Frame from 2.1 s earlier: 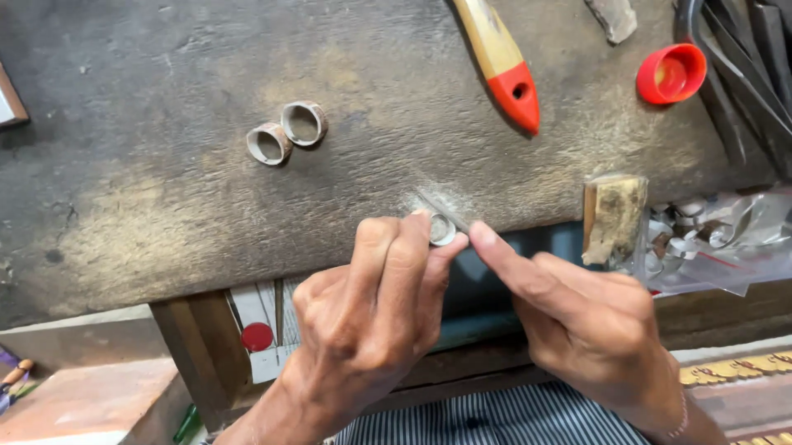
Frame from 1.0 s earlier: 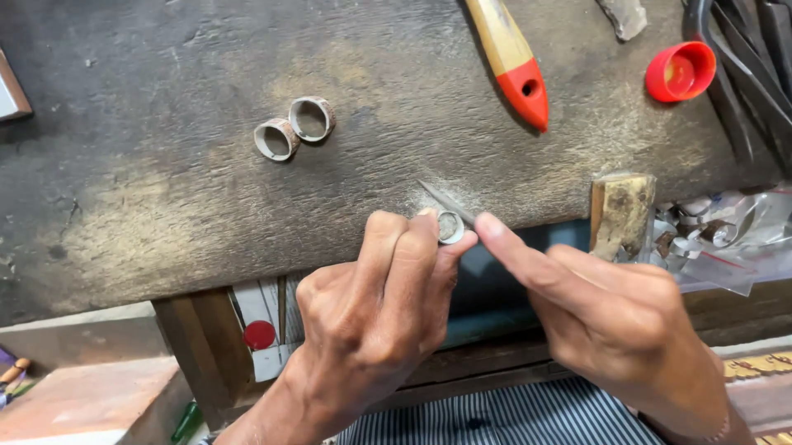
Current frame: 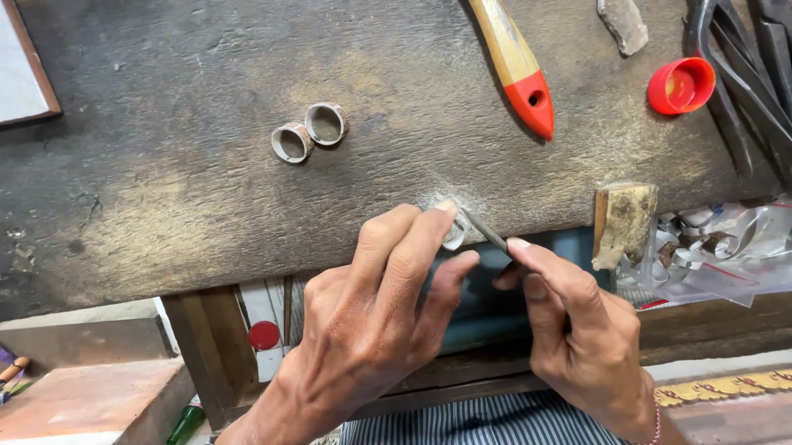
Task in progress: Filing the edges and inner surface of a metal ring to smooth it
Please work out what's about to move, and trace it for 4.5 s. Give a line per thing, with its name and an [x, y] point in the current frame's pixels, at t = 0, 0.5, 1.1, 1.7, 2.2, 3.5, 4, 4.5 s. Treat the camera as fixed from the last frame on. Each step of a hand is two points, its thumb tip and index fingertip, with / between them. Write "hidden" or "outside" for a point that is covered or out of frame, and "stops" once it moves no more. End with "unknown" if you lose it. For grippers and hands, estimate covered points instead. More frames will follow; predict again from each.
thin pointed metal file: [495, 240] [491, 237] [499, 244] [481, 250] stops
left hand: [471, 259]/[445, 217] [443, 258]/[435, 218] [442, 246]/[444, 221] [447, 250]/[449, 213] [440, 247]/[452, 213] [445, 245]/[451, 218] [443, 250]/[452, 217] [449, 247]/[451, 216]
right hand: [534, 287]/[526, 248] [526, 285]/[514, 249] [529, 287]/[520, 249] [521, 294]/[498, 261] [528, 293]/[495, 265] [550, 292]/[492, 262] [544, 293]/[496, 264] [537, 295]/[493, 265]

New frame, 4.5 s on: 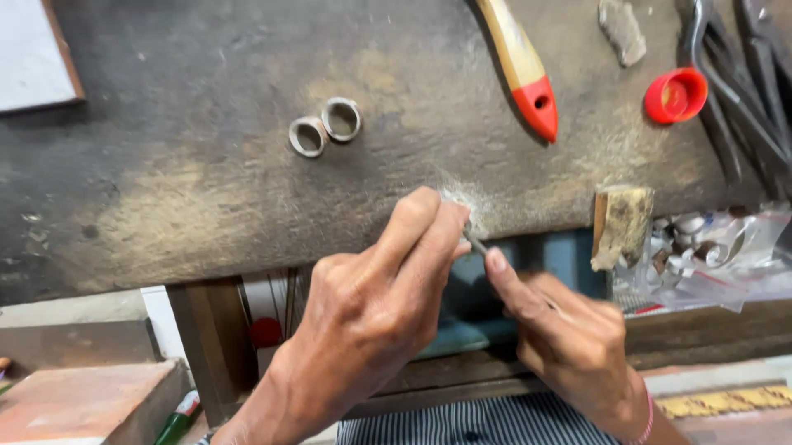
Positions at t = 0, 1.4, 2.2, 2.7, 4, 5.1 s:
thin pointed metal file: [481, 248] [480, 245] [477, 237] [540, 245] [490, 248] [492, 248]
left hand: [458, 239]/[460, 210] [454, 239]/[457, 214] [456, 238]/[458, 208] [465, 242]/[452, 216] [464, 244]/[460, 213] [419, 244]/[462, 221]
right hand: [536, 294]/[496, 263] [547, 283]/[496, 256] [529, 280]/[492, 251] [547, 289]/[547, 254] [549, 293]/[508, 260] [551, 274]/[510, 251]

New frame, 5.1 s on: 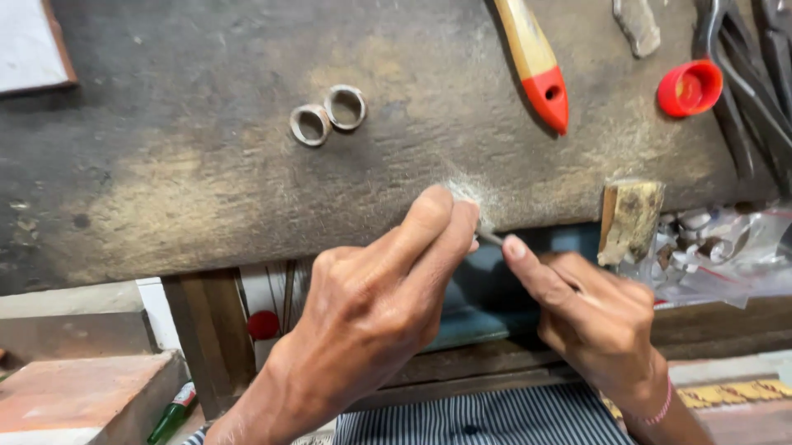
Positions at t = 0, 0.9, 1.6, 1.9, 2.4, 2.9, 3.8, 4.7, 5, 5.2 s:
silver metal ring: hidden hidden hidden hidden hidden hidden [470, 233] [521, 286] stops
thin pointed metal file: [496, 241] [494, 237] [497, 244] [497, 241] [497, 245] [496, 246] [524, 245] [535, 260] stops
left hand: [424, 237]/[468, 213] [451, 237]/[468, 213] [443, 235]/[469, 215] [438, 235]/[467, 215] [449, 237]/[466, 213] [452, 236]/[466, 213] [469, 240]/[468, 210] [550, 319]/[513, 275] stops
right hand: [556, 269]/[515, 245] [548, 269]/[512, 245] [547, 277]/[517, 250] [550, 276]/[518, 247] [548, 278]/[516, 254] [548, 283]/[516, 256] [544, 272]/[552, 235] [540, 289]/[533, 272] stops

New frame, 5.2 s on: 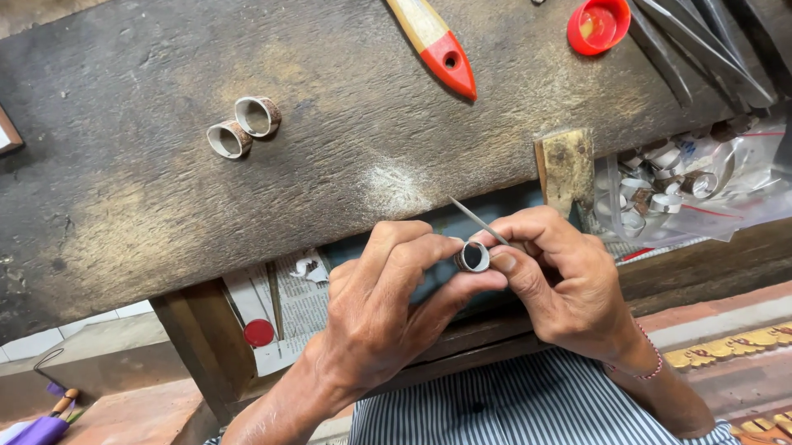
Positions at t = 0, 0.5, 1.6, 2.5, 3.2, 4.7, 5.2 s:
left hand: [493, 284]/[448, 251] [495, 285]/[453, 247] [473, 272]/[455, 236] [471, 275]/[462, 236] [468, 260]/[468, 239] [461, 254]/[468, 237] [460, 254]/[465, 238]

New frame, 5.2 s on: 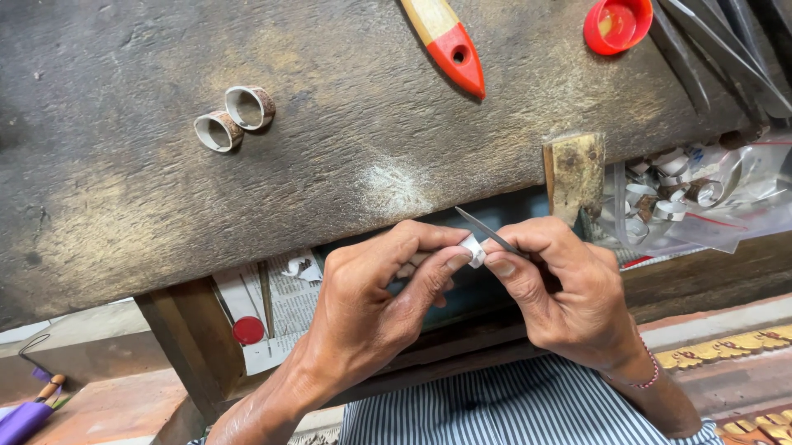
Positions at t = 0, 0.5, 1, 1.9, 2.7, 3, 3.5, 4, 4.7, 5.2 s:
thin pointed metal file: [495, 236] [498, 237] [486, 254] [502, 241] [500, 235] [501, 234] [498, 232] [490, 235] [490, 232] [488, 227]
left hand: [462, 261]/[468, 244] [465, 265]/[459, 248] [467, 266]/[473, 243] [465, 271]/[464, 246] [467, 275]/[464, 252] [468, 276]/[466, 254] [473, 278]/[473, 263] [469, 269]/[476, 269] stops
right hand: [497, 260]/[496, 245] [501, 260]/[499, 246] [491, 274]/[489, 252] [500, 262]/[497, 240] [499, 256]/[499, 234] [499, 255]/[493, 231] [497, 253]/[493, 229] [490, 257]/[490, 233] [491, 253]/[493, 229] [493, 246]/[493, 226]

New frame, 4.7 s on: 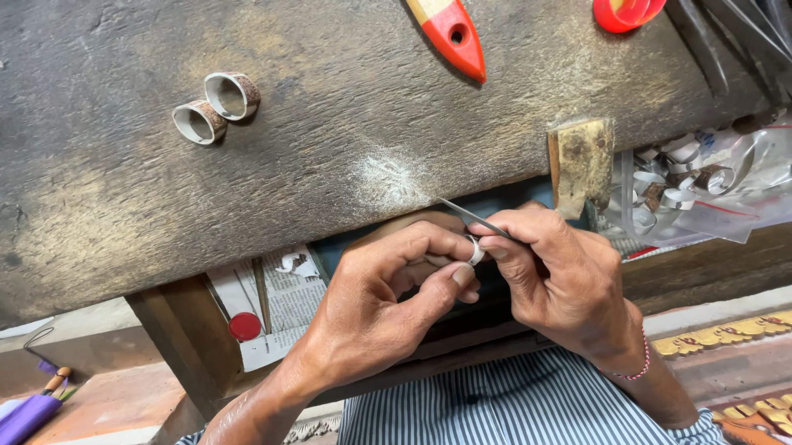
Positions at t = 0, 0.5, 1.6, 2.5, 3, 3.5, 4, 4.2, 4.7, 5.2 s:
thin pointed metal file: [490, 226] [489, 221] [488, 220] [502, 229] [504, 232] [515, 240] [516, 239] [513, 242] [512, 258] [517, 256]
left hand: [465, 275]/[476, 265] [471, 273]/[477, 268] [468, 272]/[476, 265] [467, 270]/[475, 250] [462, 269]/[468, 253] [453, 259]/[461, 235] [473, 288]/[470, 225] [475, 286]/[471, 232] [473, 282]/[473, 244] [476, 284]/[478, 248]
right hand: [492, 248]/[493, 223] [494, 242]/[494, 220] [494, 243]/[493, 219] [503, 251]/[493, 229] [504, 253]/[492, 232] [504, 267]/[505, 253] stops

